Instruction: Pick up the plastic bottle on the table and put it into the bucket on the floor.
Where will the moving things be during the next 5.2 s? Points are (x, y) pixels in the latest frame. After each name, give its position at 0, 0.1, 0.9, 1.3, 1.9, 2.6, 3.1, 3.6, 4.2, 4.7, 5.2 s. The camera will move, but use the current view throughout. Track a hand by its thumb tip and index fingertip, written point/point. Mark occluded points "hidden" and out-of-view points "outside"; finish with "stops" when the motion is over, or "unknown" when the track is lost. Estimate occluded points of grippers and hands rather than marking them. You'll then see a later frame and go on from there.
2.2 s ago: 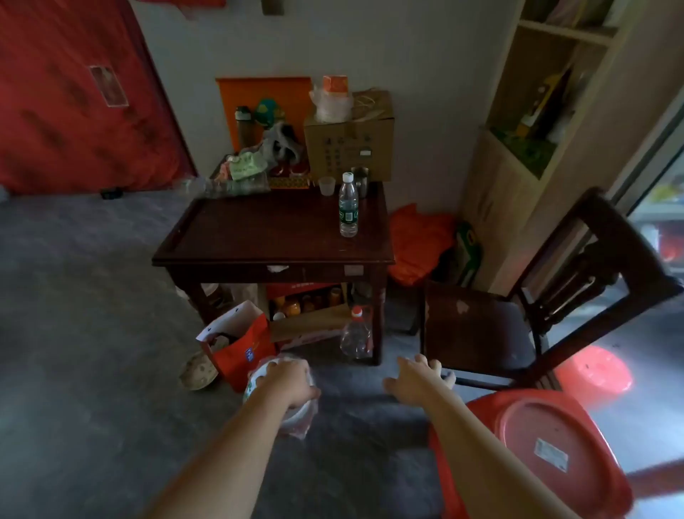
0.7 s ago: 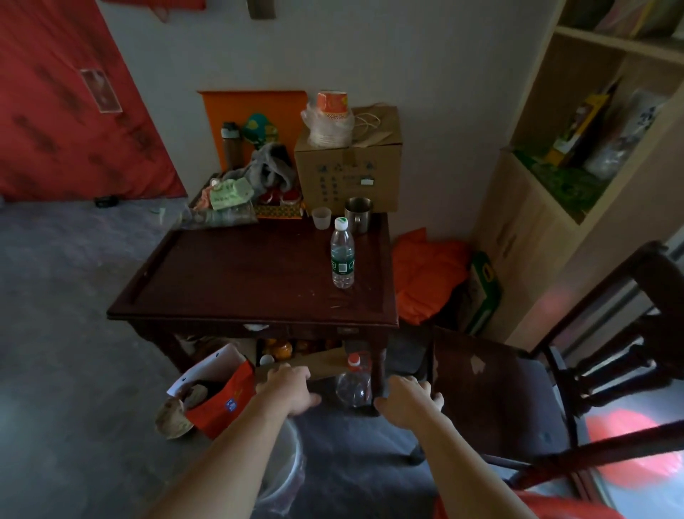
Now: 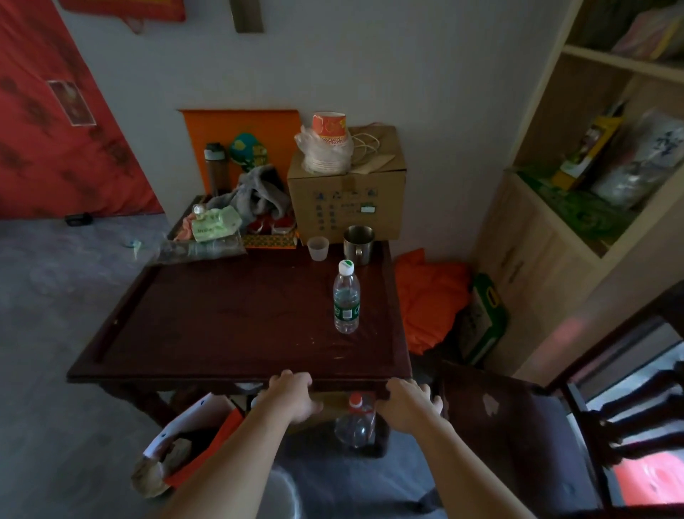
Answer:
small clear water bottle with green label: (346, 299) (346, 299) (346, 299) (346, 299) (346, 300) (350, 296) (355, 306) (368, 349) (323, 408) (231, 503) outside
left hand: (324, 402)/(311, 381) (321, 388)/(309, 370) (319, 338)/(306, 326) (324, 327)/(305, 303) (329, 340)/(316, 313) (331, 339)/(319, 309) (334, 345)/(322, 313) (342, 388)/(324, 352) (296, 443)/(282, 394) outside/(187, 480) outside
right hand: (375, 396)/(384, 390) (369, 389)/(379, 382) (367, 346)/(372, 341) (351, 330)/(366, 306) (338, 323)/(351, 298) (340, 318)/(353, 298) (344, 331)/(357, 309) (356, 377)/(368, 351) (307, 442)/(326, 407) outside/(243, 498) outside

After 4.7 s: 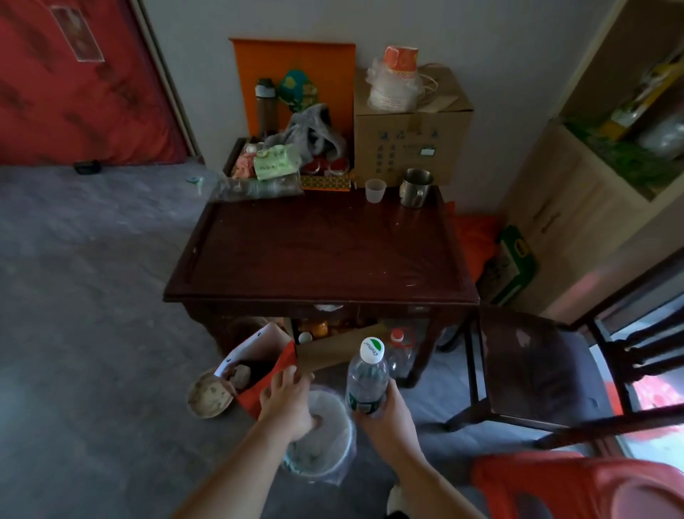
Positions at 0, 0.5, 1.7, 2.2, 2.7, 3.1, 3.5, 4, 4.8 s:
small clear water bottle with green label: (368, 378) (341, 406) (313, 418) (311, 426) (307, 421) (307, 419) (306, 423) (304, 427) (306, 432)
left hand: (324, 417)/(312, 369) (302, 456)/(288, 406) (293, 437)/(287, 410) (279, 438)/(285, 409) (283, 433)/(285, 406) (279, 431)/(283, 405) (278, 432)/(283, 404) (284, 432)/(282, 406) (293, 443)/(286, 426)
right hand: (350, 417)/(367, 380) (330, 449)/(342, 410) (302, 440)/(314, 419) (304, 448)/(315, 428) (301, 446)/(313, 424) (299, 445)/(312, 424) (298, 429)/(313, 415) (297, 433)/(310, 420) (348, 442)/(352, 436)

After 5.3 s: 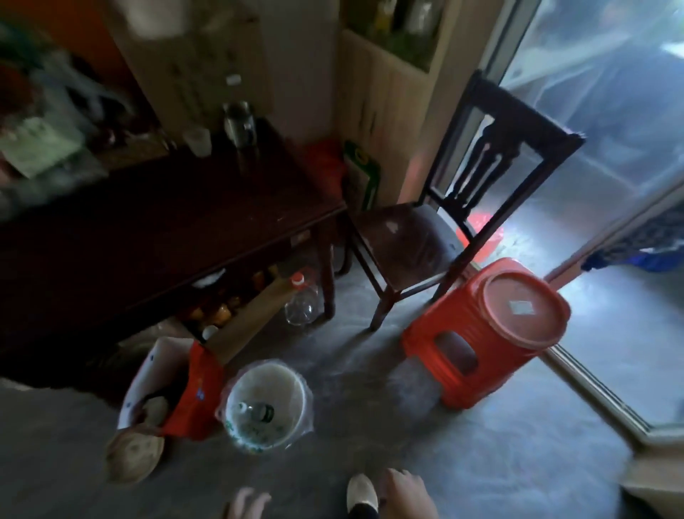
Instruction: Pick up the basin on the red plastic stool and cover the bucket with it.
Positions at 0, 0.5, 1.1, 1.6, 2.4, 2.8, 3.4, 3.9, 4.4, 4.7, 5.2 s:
shallow round red plastic basin with white sticker: (523, 307) (523, 307) (523, 307) (523, 307) (523, 307) (523, 307) (516, 304) (514, 310) (519, 315) (521, 314) (490, 315)

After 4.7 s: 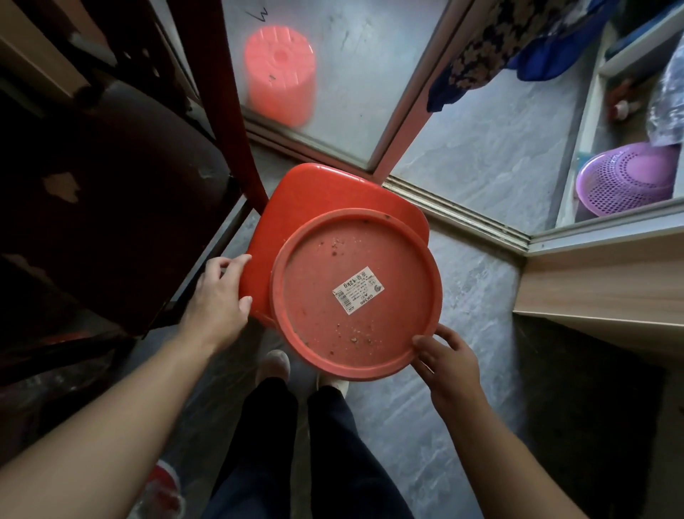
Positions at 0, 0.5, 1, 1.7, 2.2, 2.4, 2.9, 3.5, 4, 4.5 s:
shallow round red plastic basin with white sticker: (356, 292) (285, 389) outside outside outside outside outside outside outside outside
left hand: (253, 295)/(243, 251) (149, 478)/(121, 429) outside outside outside outside outside outside outside outside
right hand: (414, 342)/(422, 326) (369, 410)/(374, 384) outside outside outside outside outside outside outside outside

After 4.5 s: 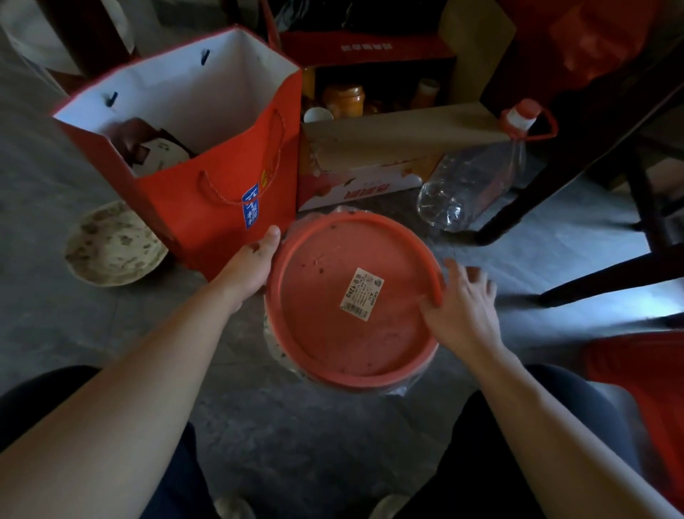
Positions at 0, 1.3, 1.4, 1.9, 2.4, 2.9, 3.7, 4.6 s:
left hand: (279, 221)/(282, 242) (289, 224)/(294, 239) (293, 225)/(296, 244) (309, 244)/(295, 217) (314, 264)/(305, 222) (315, 261)/(304, 218) (314, 263)/(306, 220) (318, 268)/(307, 222)
right hand: (423, 297)/(444, 260) (341, 329)/(351, 261) (345, 326)/(350, 256) (351, 338)/(341, 271) (350, 342)/(343, 270) (345, 345)/(334, 272) (347, 344)/(334, 271) (345, 350)/(335, 278)

